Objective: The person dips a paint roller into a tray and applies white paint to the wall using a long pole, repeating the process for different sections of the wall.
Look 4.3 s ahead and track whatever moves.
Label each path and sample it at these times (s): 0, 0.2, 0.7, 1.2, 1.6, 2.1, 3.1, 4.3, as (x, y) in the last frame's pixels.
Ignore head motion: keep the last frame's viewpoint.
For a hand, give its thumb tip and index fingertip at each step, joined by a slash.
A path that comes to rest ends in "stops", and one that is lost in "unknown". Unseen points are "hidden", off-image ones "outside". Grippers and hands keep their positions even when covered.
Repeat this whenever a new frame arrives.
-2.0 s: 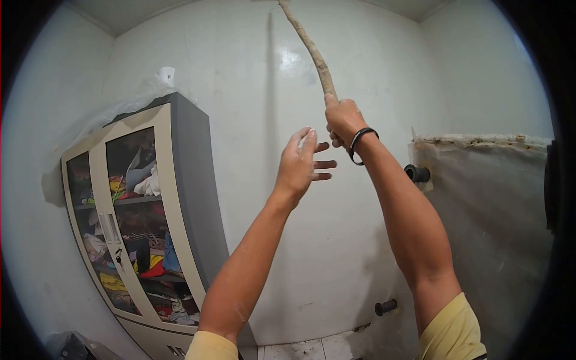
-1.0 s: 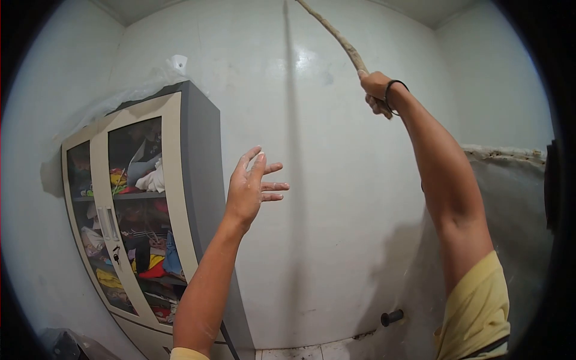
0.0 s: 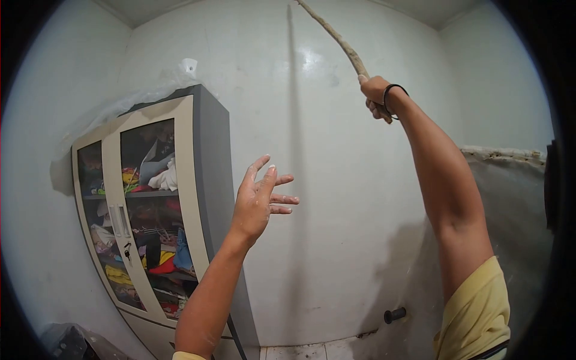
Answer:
paint roller on long wooden pole: (342, 43) (346, 55) (326, 98) (316, 46) (314, 120) (302, 131) (267, 154) (270, 151)
left hand: (272, 167)/(269, 162) (264, 173)/(263, 166) (275, 188)/(272, 180) (259, 185)/(258, 178) (315, 155)/(300, 157) (311, 144)/(308, 160) (275, 173)/(272, 187) (282, 169)/(278, 187)
right hand: (362, 80)/(368, 99) (370, 94)/(376, 116) (340, 172)/(346, 186) (327, 93)/(334, 109) (321, 197)/(329, 206) (315, 214)/(306, 238) (269, 239)/(267, 259) (277, 240)/(275, 268)

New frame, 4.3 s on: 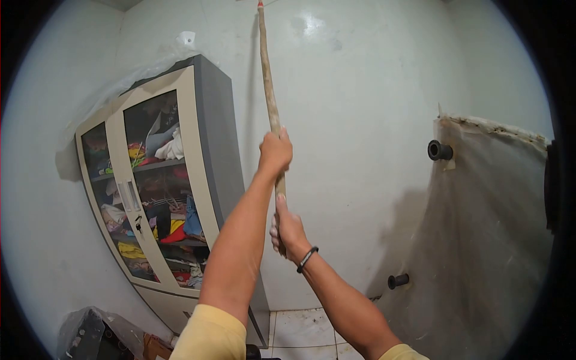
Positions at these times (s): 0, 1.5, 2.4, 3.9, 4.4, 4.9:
paint roller on long wooden pole: (273, 112) (302, 313) (315, 353) outside outside (325, 352)
left hand: (285, 130)/(283, 148) outside outside outside outside outside
right hand: (283, 199)/(282, 227) outside outside outside outside outside

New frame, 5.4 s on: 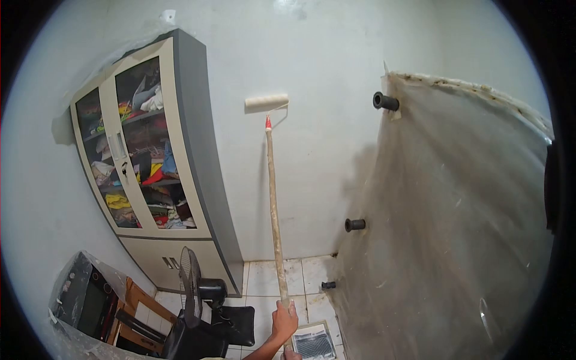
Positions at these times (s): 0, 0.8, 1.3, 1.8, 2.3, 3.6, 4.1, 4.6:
paint roller on long wooden pole: (275, 225) (259, 117) (259, 48) (263, 52) (291, 130) (309, 267) (306, 262) (303, 257)
left hand: (293, 304)/(285, 306) (272, 162)/(264, 167) (269, 60)/(263, 66) (272, 68)/(264, 73) (309, 183)/(299, 185) (331, 331)/(320, 332) unknown
right hand: (283, 344)/(284, 348) (267, 215)/(262, 236) (263, 97)/(259, 119) (267, 107)/(264, 128) (308, 231)/(304, 252) outside unknown

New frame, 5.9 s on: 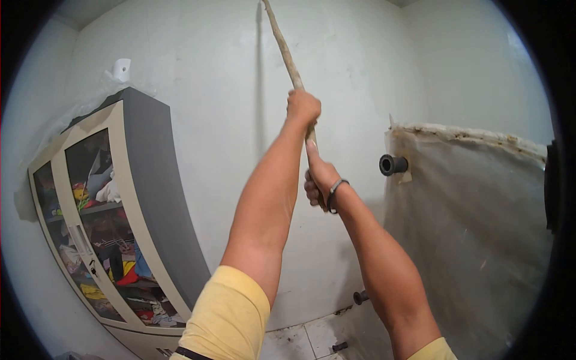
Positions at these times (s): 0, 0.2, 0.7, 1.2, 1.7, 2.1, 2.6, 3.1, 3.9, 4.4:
paint roller on long wooden pole: (296, 81) (301, 79) (332, 202) (359, 286) (363, 339) outside outside outside (368, 359) (369, 319)
left hand: (308, 100)/(303, 103) (315, 99)/(306, 98) (356, 254)/(337, 250) (391, 345)/(379, 349) outside outside outside outside outside (390, 350)/(383, 354)
right hand: (312, 141)/(317, 175) (318, 135)/(322, 167) (357, 300)/(356, 323) outside outside outside outside outside unknown

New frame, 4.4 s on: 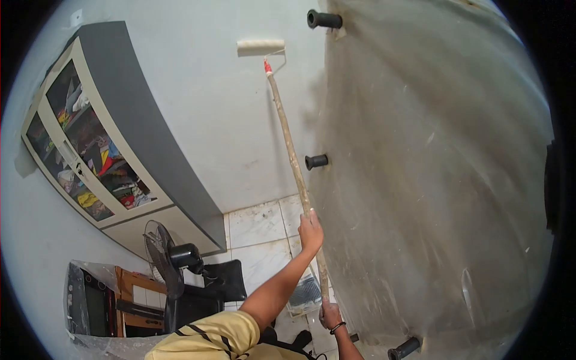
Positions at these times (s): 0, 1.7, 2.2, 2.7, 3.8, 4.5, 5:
paint roller on long wooden pole: (298, 175) hidden (303, 129) (297, 32) (278, 141) (190, 165) (181, 153)

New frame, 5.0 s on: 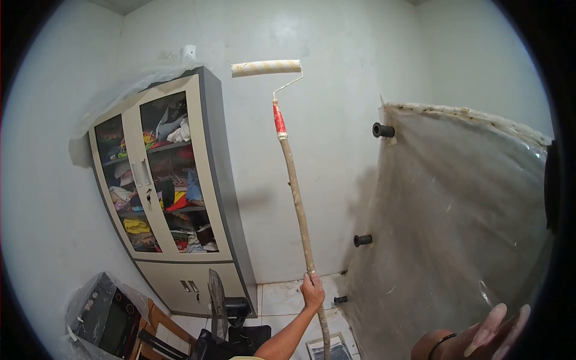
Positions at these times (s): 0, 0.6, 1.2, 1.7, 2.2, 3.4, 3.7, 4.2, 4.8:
paint roller on long wooden pole: (300, 211) (329, 214) (371, 290) outside outside outside outside outside outside
left hand: (314, 272)/(315, 278) (349, 272)/(350, 282) (374, 301)/(373, 306) outside outside outside outside outside outside

